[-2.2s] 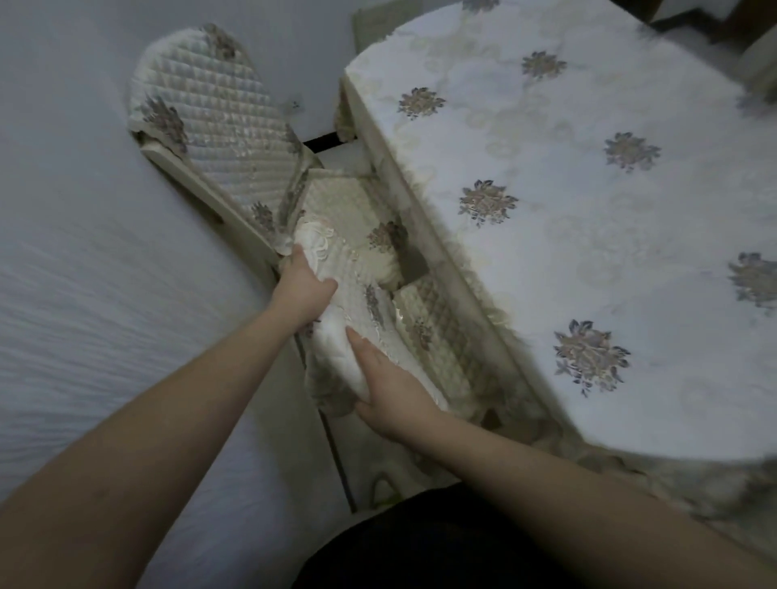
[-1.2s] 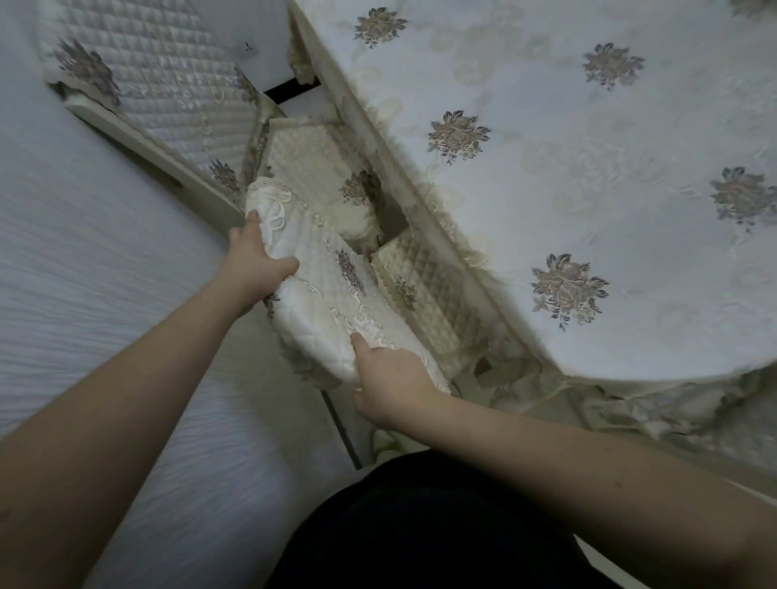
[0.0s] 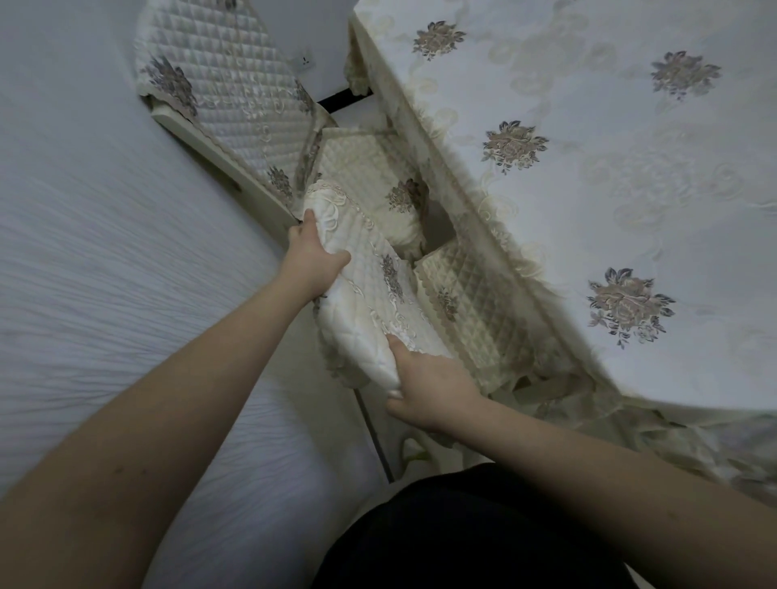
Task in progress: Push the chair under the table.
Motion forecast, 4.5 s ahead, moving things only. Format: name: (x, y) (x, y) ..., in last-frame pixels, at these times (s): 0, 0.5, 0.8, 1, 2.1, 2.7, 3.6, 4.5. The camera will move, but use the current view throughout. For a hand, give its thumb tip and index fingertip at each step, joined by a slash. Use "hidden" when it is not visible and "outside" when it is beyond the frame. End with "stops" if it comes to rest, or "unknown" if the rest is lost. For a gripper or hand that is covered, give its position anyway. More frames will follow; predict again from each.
left hand: (344, 251)/(306, 210) (353, 271)/(316, 238) (392, 323)/(356, 293) (418, 359)/(393, 325) outside unknown
right hand: (387, 388)/(388, 322) (400, 403)/(400, 330) (483, 359)/(482, 300) (535, 387)/(523, 339) outside unknown

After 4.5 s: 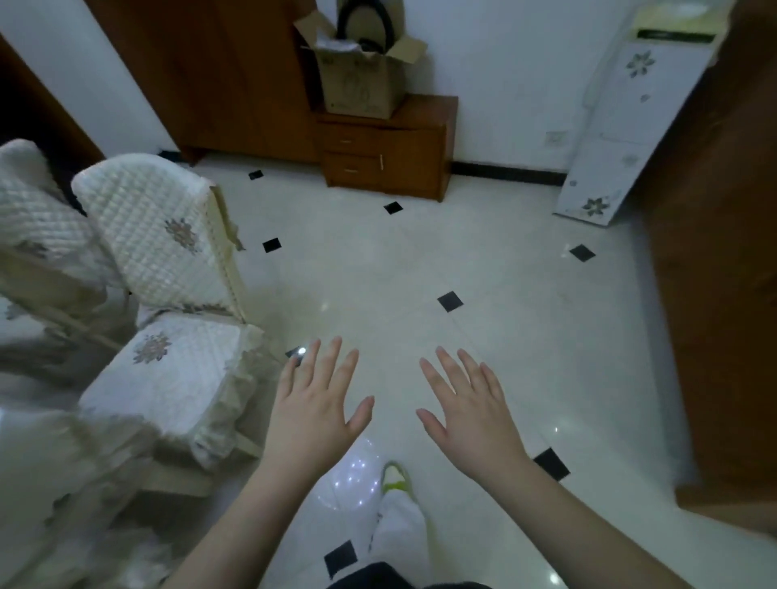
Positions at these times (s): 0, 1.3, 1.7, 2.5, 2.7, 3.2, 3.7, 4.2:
left hand: (366, 400)/(347, 360) (324, 132)/(307, 130) (250, 135)/(232, 137) (179, 129)/(146, 131) (172, 139)/(136, 140) (184, 166)/(138, 167) (184, 174)/(147, 183) (193, 188)/(179, 191)
right hand: (424, 409)/(431, 367) (364, 139)/(358, 122) (297, 123)/(286, 108) (205, 110)/(182, 97) (176, 117)/(147, 103) (142, 164)/(101, 163) (140, 175)/(120, 185) (122, 177)/(123, 185)

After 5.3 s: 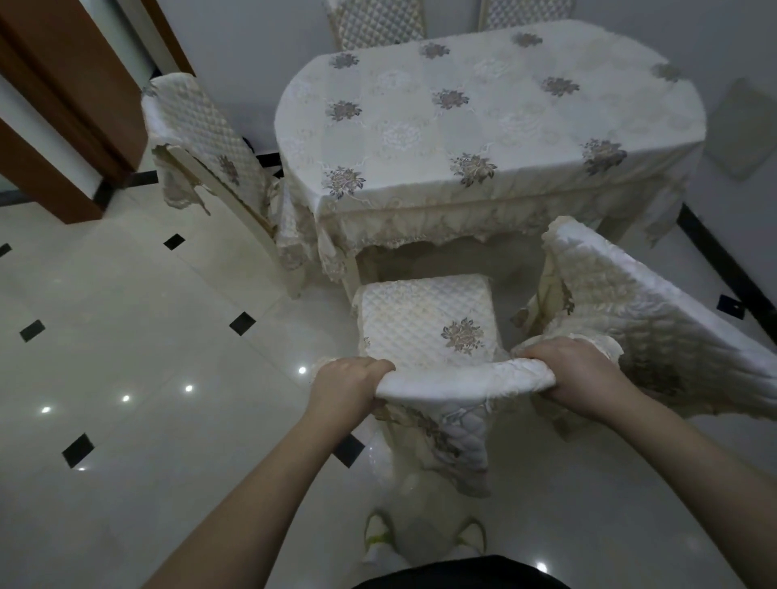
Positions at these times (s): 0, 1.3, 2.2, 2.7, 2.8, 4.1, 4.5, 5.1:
chair with quilted cream floral cover: (437, 370) (435, 309) (429, 285) stops
chair with quilted cream floral cover: (649, 328) (649, 328) (649, 328) (649, 328) (649, 328) (649, 328) (649, 328) (615, 329)
left hand: (377, 405)/(381, 393) (382, 322)/(384, 312) (385, 272)/(383, 260) (386, 274)/(385, 259) (386, 272)/(384, 258) (562, 282)/(582, 231) (592, 294)/(632, 243) (582, 281)/(610, 253)
right hand: (534, 387)/(526, 374) (495, 294)/(490, 280) (484, 257)/(474, 241) (484, 256)/(478, 240) (484, 256)/(478, 240) (673, 324)/(721, 270) (734, 361)/outside (693, 342)/(695, 306)

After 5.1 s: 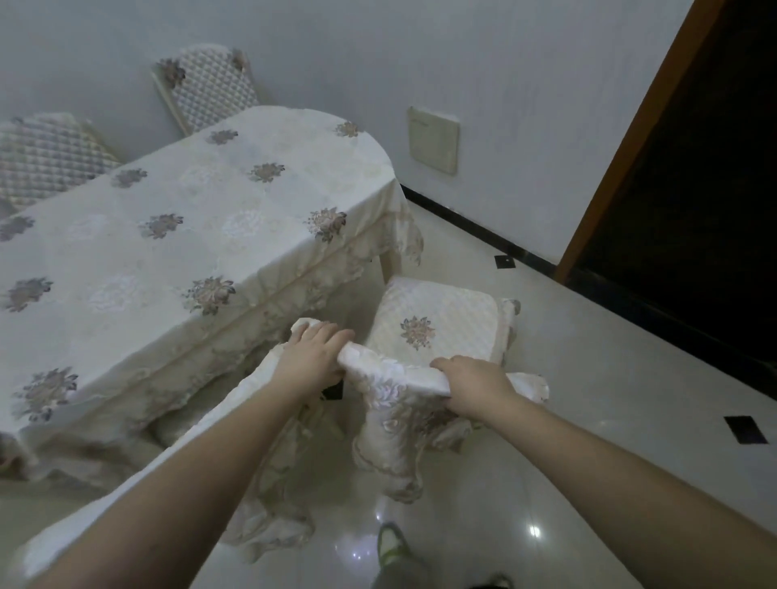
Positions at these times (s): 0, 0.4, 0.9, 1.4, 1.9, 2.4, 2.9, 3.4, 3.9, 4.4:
chair with quilted cream floral cover: (410, 379) (411, 373) (418, 369) (428, 361) (420, 374) (417, 379) (422, 355) (415, 328) (406, 316) (393, 304)
left hand: (339, 381)/(348, 341) (344, 366)/(349, 349) (341, 359)/(352, 350) (379, 351)/(376, 344) (393, 388)/(384, 381) (401, 398)/(395, 388) (413, 371)/(403, 357) (393, 333)/(384, 328) (377, 317)/(367, 312) (357, 301)/(348, 293)
right hand: (444, 394)/(431, 356) (440, 399)/(435, 367) (447, 380)/(439, 361) (490, 352)/(473, 336) (492, 344)/(470, 338) (488, 342)/(472, 337) (484, 310)/(466, 307) (465, 280)/(445, 273) (443, 268)/(425, 259) (423, 256)/(408, 245)

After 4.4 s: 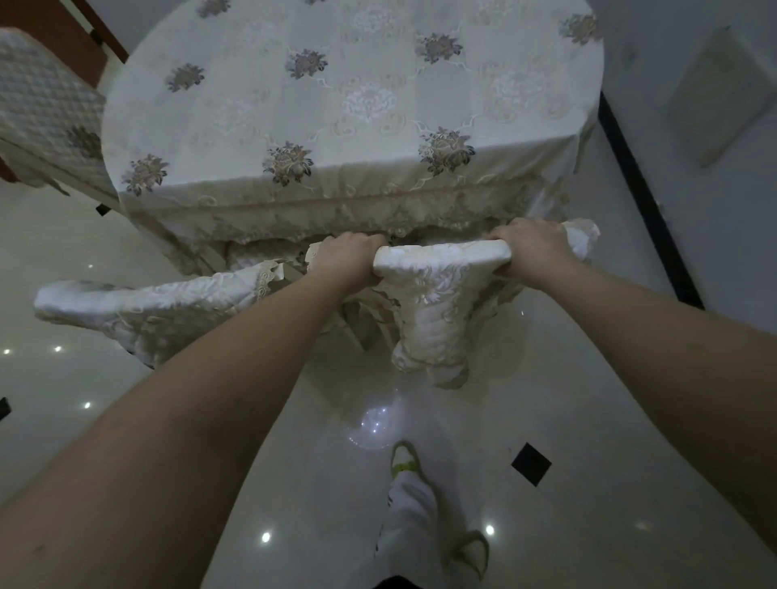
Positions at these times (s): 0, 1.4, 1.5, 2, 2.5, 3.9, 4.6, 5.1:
left hand: (377, 270)/(376, 253) (357, 256)/(375, 251) (356, 259)/(373, 250) (376, 262)/(378, 252) (378, 267)/(384, 252) (396, 297)/(366, 245) (451, 442)/(442, 379) (687, 562)/(661, 453)
right hand: (490, 270)/(486, 243) (499, 262)/(486, 248) (499, 262)/(488, 246) (496, 255)/(486, 242) (496, 258)/(487, 240) (504, 267)/(496, 221) (517, 477)/(541, 431) outside/(751, 567)

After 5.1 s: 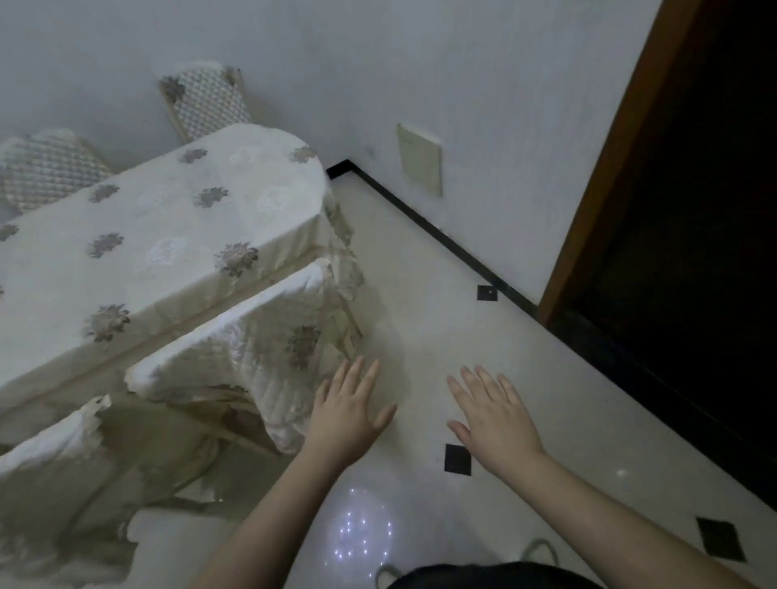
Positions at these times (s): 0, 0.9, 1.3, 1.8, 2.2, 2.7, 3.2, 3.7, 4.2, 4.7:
left hand: (396, 404)/(376, 358) (520, 210)/(502, 193) (436, 102)/(424, 90) (422, 12)/(408, 8) outside outside outside outside (233, 4)/outside (217, 23)/(204, 22)
right hand: (454, 432)/(462, 393) (549, 218)/(547, 197) (469, 110)/(470, 89) (457, 20)/(453, 14) outside outside outside outside outside (227, 2)/(221, 4)

